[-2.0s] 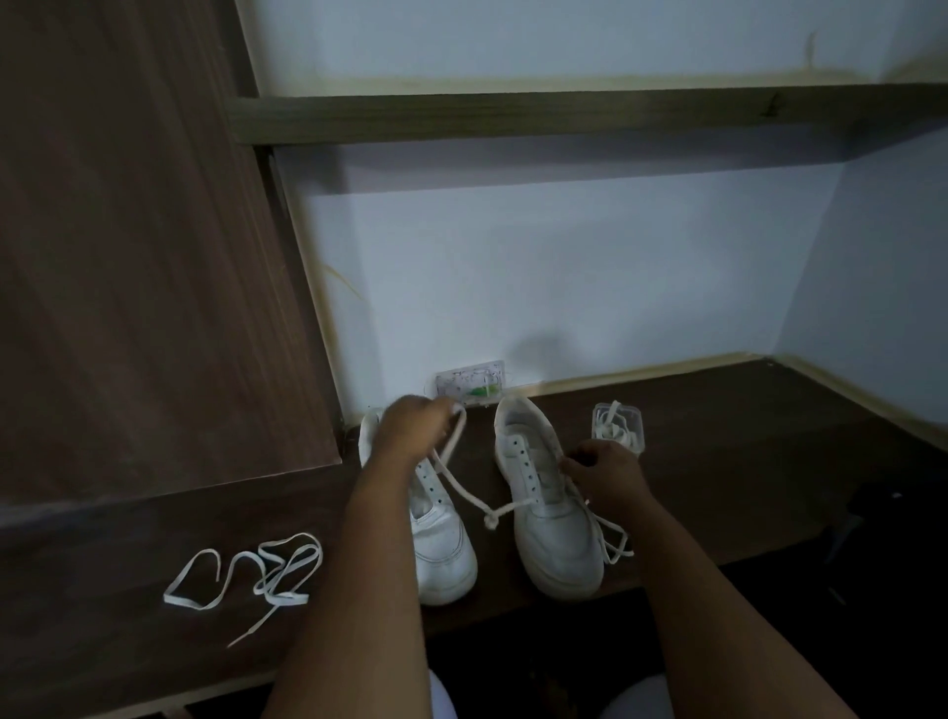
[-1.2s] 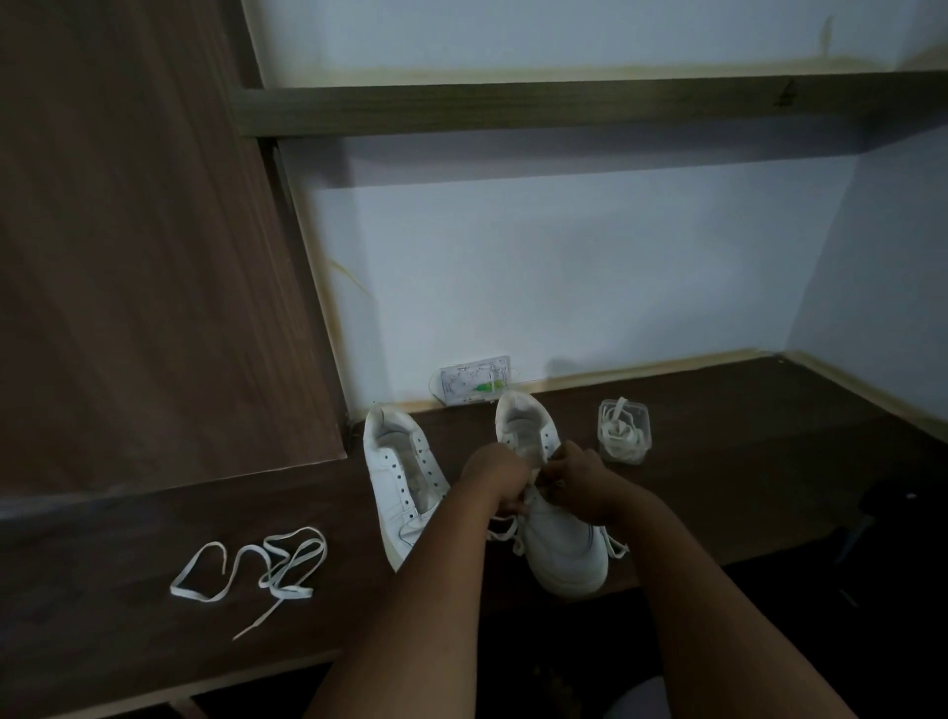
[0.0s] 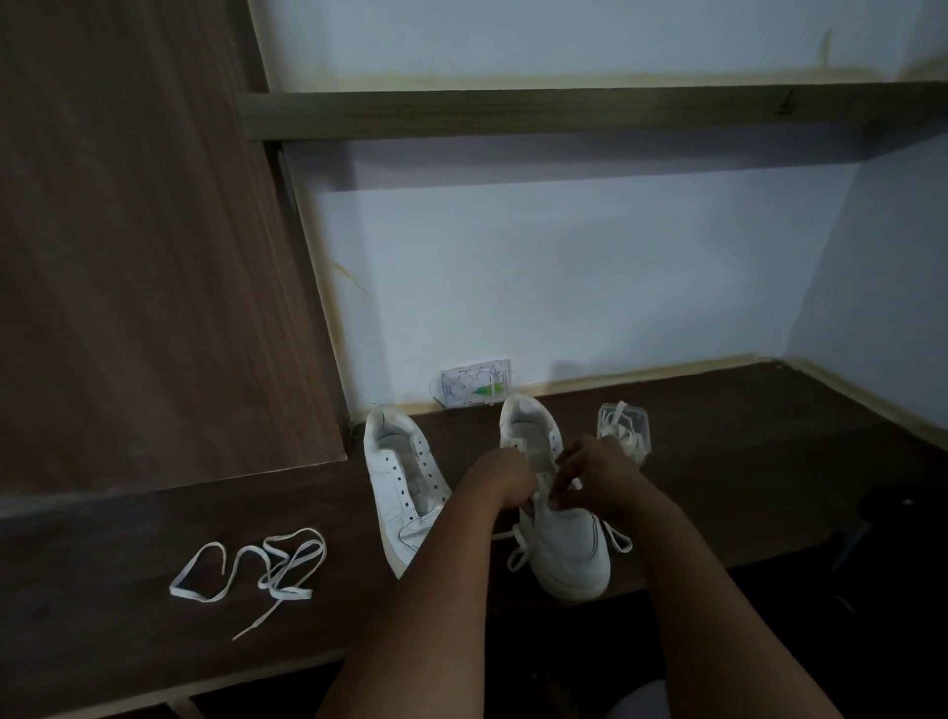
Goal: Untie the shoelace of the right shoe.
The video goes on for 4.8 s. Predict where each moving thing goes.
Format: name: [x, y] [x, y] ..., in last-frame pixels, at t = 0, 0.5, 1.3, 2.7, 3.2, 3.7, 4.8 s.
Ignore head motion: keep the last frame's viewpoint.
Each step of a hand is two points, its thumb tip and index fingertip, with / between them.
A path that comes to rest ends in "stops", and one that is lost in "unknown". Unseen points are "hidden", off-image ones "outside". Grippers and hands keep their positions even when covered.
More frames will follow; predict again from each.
white shoelace: [521, 537] [572, 486] [527, 511] [552, 495] [606, 527] [606, 529] [566, 476]
left hand: [529, 490]/[527, 495] [525, 489]/[520, 498] [516, 481]/[513, 489] [529, 467]/[504, 431] [560, 478]/[556, 460] [564, 491]/[560, 472] [568, 496]/[567, 468]
right hand: [548, 502]/[549, 492] [580, 449]/[581, 425] [545, 497]/[546, 493] [553, 471]/[575, 478] [576, 479]/[579, 490] stops

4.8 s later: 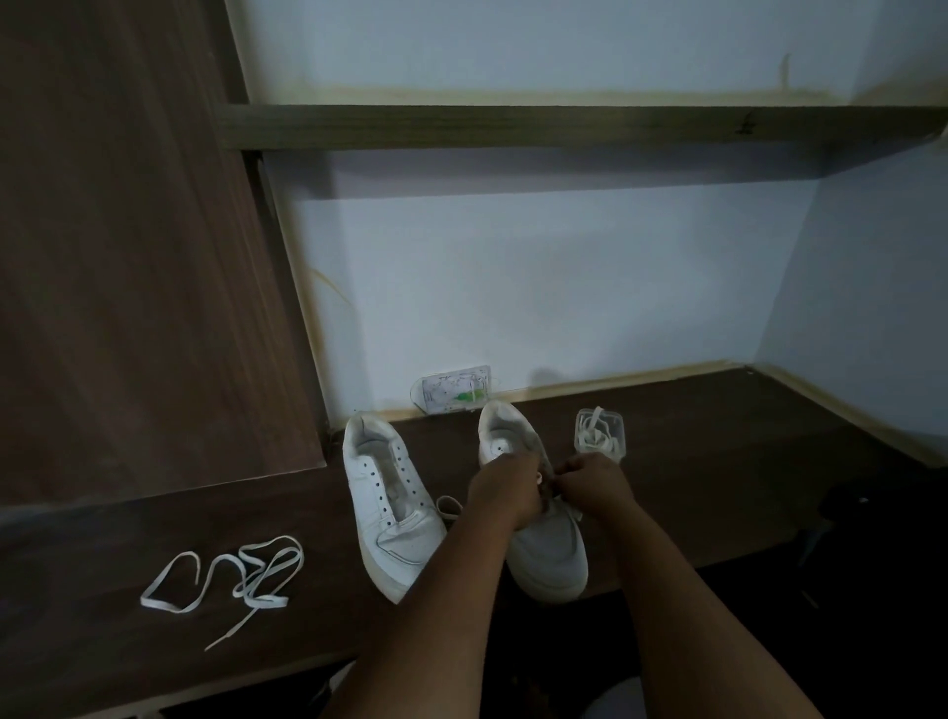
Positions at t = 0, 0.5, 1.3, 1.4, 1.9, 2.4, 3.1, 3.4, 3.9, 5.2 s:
white sneaker: [545, 519] [534, 504] [540, 516] [541, 516] [516, 515] [522, 516] [523, 516] [526, 518] [524, 515] [509, 492]
white shoelace: [542, 480] [472, 454] [533, 487] [534, 493] [506, 469] [511, 482] [519, 490] [518, 493] [492, 584] [273, 506]
left hand: [544, 500]/[544, 473] [464, 394]/[474, 418] [534, 520]/[527, 491] [534, 498]/[526, 493] [515, 473]/[512, 469] [521, 487]/[512, 486] [527, 497]/[501, 478] [531, 498]/[504, 488] [524, 494]/[504, 481] [265, 498]/[273, 488]
right hand: [556, 483]/[552, 488] [557, 482]/[553, 482] [553, 477]/[553, 478] [553, 477]/[553, 477] [531, 482]/[529, 480] [541, 494]/[534, 492] [539, 495]/[551, 477] [528, 495]/[549, 487] [514, 480]/[540, 495] [253, 410]/[238, 434]

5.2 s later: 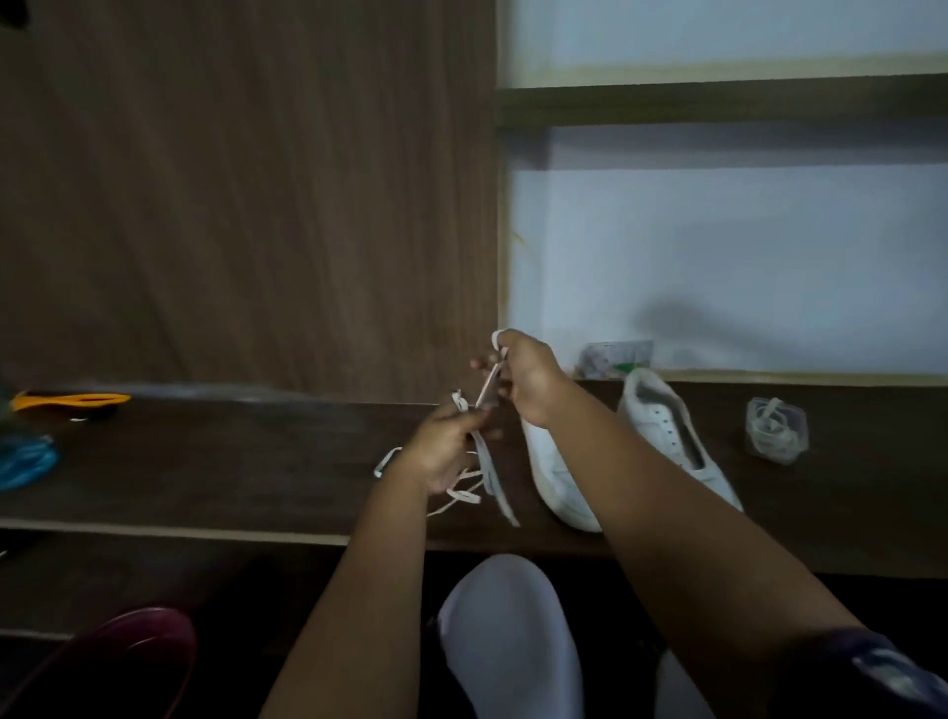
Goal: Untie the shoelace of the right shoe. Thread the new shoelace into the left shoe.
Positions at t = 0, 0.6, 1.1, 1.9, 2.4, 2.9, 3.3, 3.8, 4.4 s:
white shoelace: [480, 422] [446, 472] [400, 466] [28, 618] outside hidden hidden hidden hidden
white shoelace: [456, 489] [456, 489] [397, 465] [21, 620] outside hidden hidden hidden hidden
left hand: [492, 411]/[497, 405] [398, 523]/[351, 432] [388, 476]/[380, 462] outside unknown
right hand: [494, 340]/[489, 356] [438, 509]/[458, 427] [389, 468]/[394, 453] outside unknown

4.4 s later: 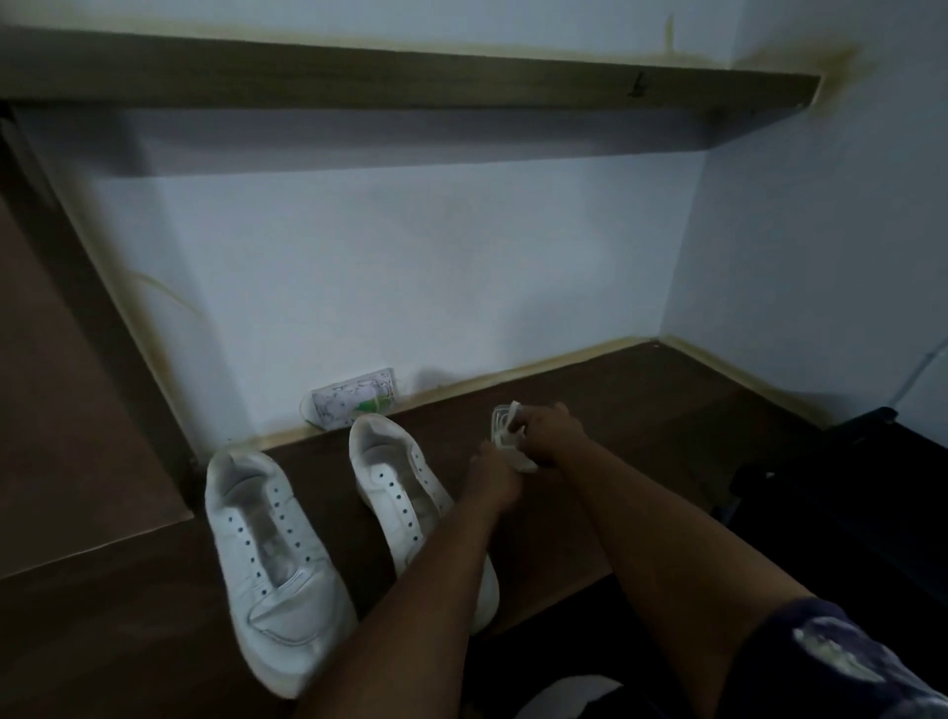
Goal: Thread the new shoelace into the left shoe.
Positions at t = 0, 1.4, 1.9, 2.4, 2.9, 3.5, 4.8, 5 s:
flat white shoelace: [510, 431] [546, 304] [536, 328] [538, 302] [496, 346] [282, 483] [294, 452] [306, 457]
left hand: [522, 464]/[495, 446] [550, 253]/[566, 252] [547, 336]/[539, 334] [523, 242]/[548, 239] [493, 313]/[493, 323] [251, 537]/[244, 523] [291, 492]/[303, 491] [282, 472]/[301, 476]
right hand: [520, 441]/[505, 427] [526, 367]/[534, 352] [551, 266]/[524, 270] [513, 369]/[520, 373] [511, 321]/[519, 321] [309, 448]/[291, 476] [261, 437]/[243, 409] [297, 470]/[285, 428]

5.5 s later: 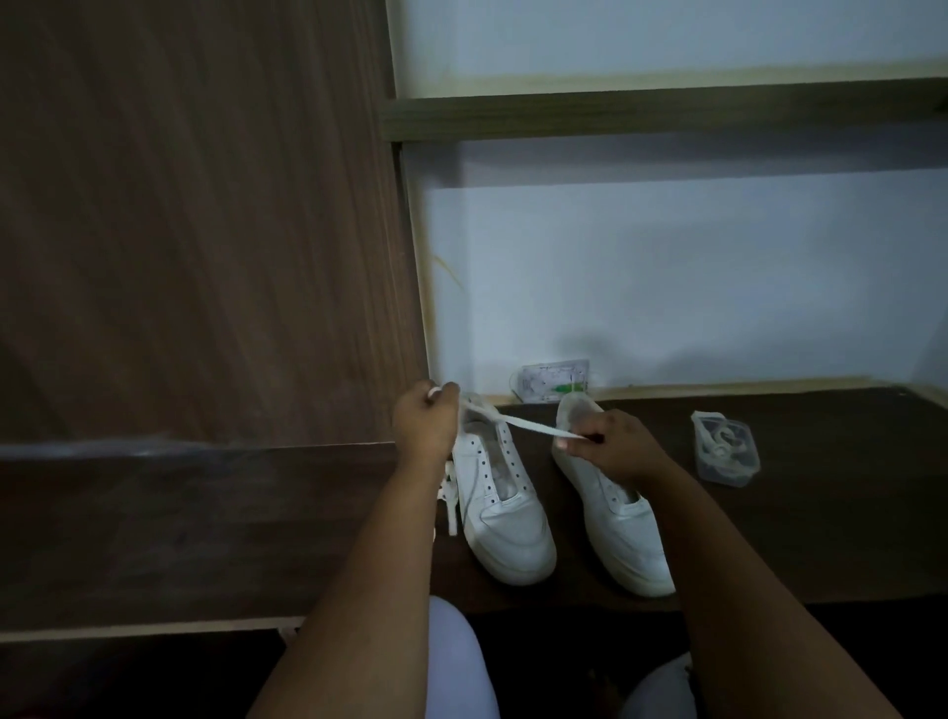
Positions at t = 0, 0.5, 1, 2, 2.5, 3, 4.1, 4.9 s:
flat white shoelace: [481, 414] [497, 478] [511, 513] [496, 520] stops
left hand: [453, 384]/[454, 404] [475, 470]/[474, 475] [506, 491]/[501, 485] [504, 498]/[510, 488] [510, 491]/[511, 487] [511, 480]/[515, 478] [509, 487]/[520, 480] [510, 473]/[519, 470]
right hand: [558, 443]/[569, 453] [578, 409]/[570, 402] [644, 372]/[646, 368] [541, 480]/[539, 471] [542, 477]/[542, 471] [542, 472]/[546, 461] [536, 478]/[539, 490] [537, 482]/[534, 476]

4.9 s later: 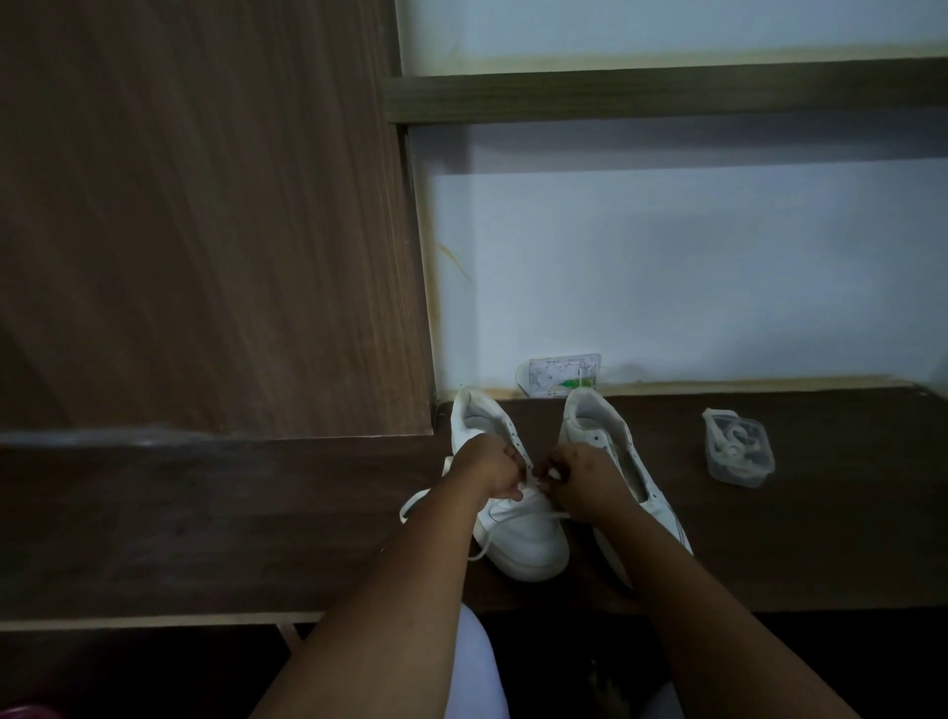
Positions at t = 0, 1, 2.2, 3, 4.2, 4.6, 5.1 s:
flat white shoelace: [496, 523] [494, 524] [450, 491] [491, 532] [432, 461] [461, 479] [461, 478]
left hand: [515, 470]/[525, 467] [519, 462]/[519, 454] [392, 382]/[393, 377] [516, 487]/[521, 465] [518, 467]/[516, 466] [468, 415]/[462, 406] [470, 455]/[469, 445]
right hand: [543, 479]/[540, 473] [538, 465]/[532, 442] [532, 462]/[536, 482] [529, 461]/[546, 487] stops

